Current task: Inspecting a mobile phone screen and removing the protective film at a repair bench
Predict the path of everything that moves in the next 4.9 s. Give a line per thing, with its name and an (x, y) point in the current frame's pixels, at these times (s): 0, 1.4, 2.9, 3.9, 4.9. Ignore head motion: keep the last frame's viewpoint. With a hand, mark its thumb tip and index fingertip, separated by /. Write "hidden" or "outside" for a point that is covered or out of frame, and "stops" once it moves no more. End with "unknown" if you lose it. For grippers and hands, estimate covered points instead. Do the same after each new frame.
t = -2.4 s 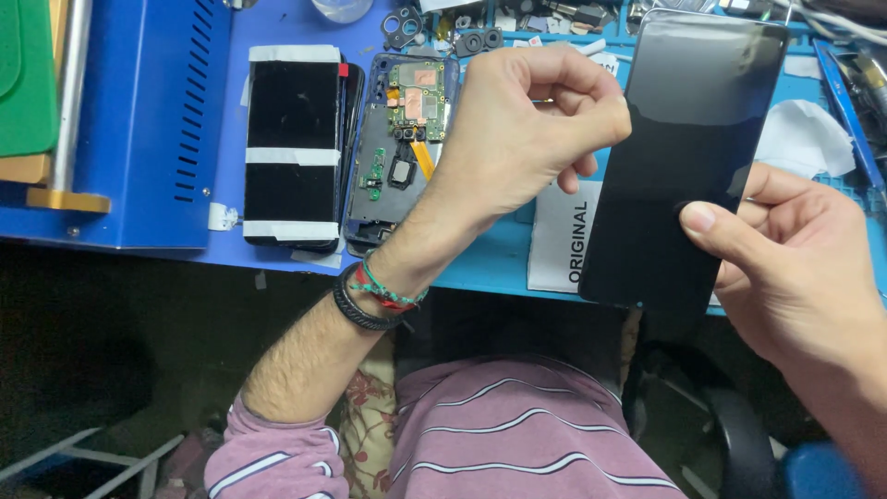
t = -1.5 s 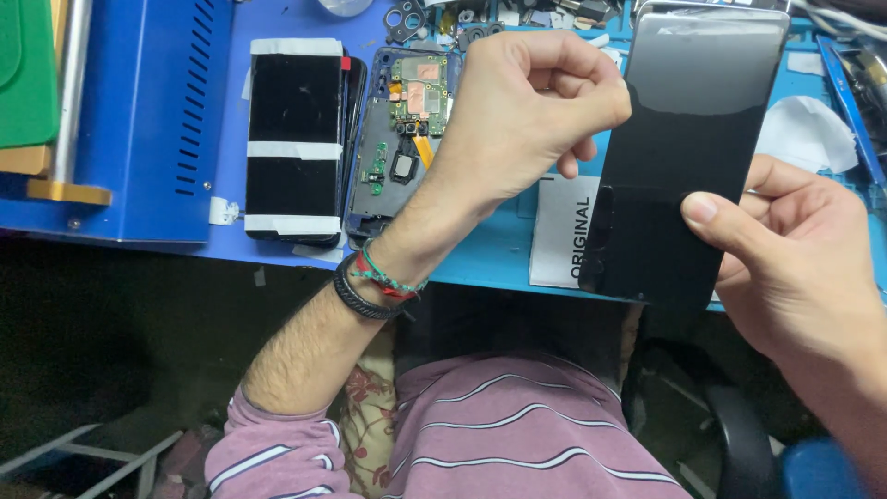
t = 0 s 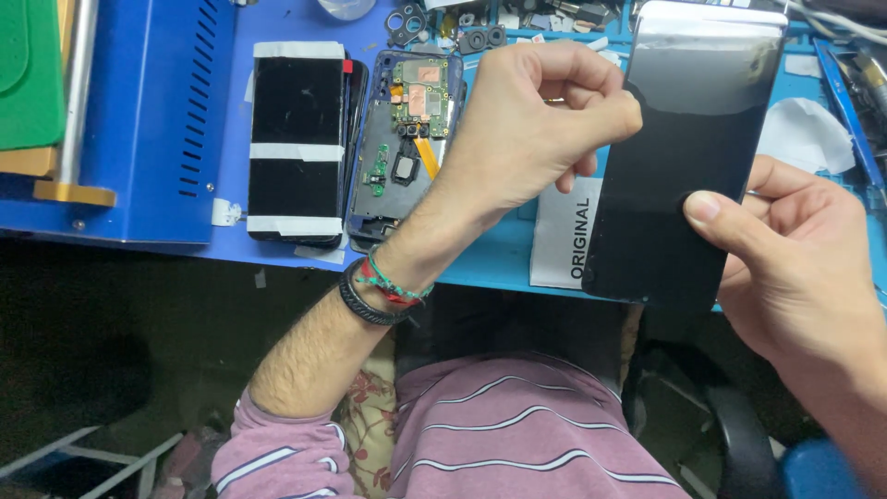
black phone screen panel: (683, 154) (674, 156) (664, 160) (695, 157) (703, 160)
left hand: (629, 116)/(613, 127) (645, 120)/(577, 137) (669, 125)/(661, 135) (691, 179)/(688, 158) (696, 186)/(694, 166)
right hand: (693, 208)/(691, 182) (682, 204)/(692, 199) (667, 209)/(691, 205) (714, 151)/(691, 132) (720, 137)/(705, 141)

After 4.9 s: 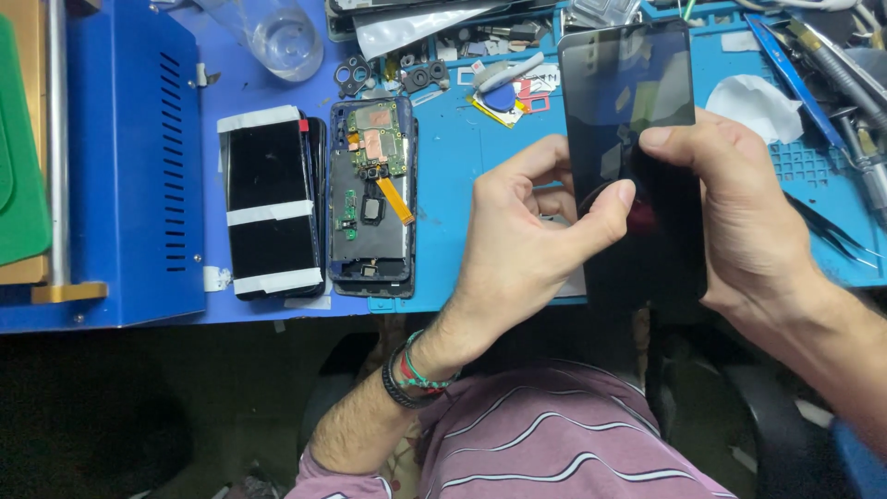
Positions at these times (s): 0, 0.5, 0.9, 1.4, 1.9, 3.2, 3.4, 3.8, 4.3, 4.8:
left hand: (628, 192)/(625, 171) (624, 190)/(620, 169) (623, 187)/(617, 173) (626, 189)/(616, 178) (629, 196)/(610, 193) (626, 197)/(615, 187) (630, 198)/(614, 193) (633, 199)/(610, 199) (632, 199)/(614, 195) (630, 203)/(617, 194)
right hand: (648, 138)/(637, 143) (651, 138)/(632, 134) (655, 133)/(654, 128) (668, 128)/(681, 142) (683, 121)/(685, 132) (690, 114)/(701, 130) (693, 113)/(707, 132) (695, 111)/(704, 125) (695, 104)/(708, 130) (693, 105)/(697, 122)

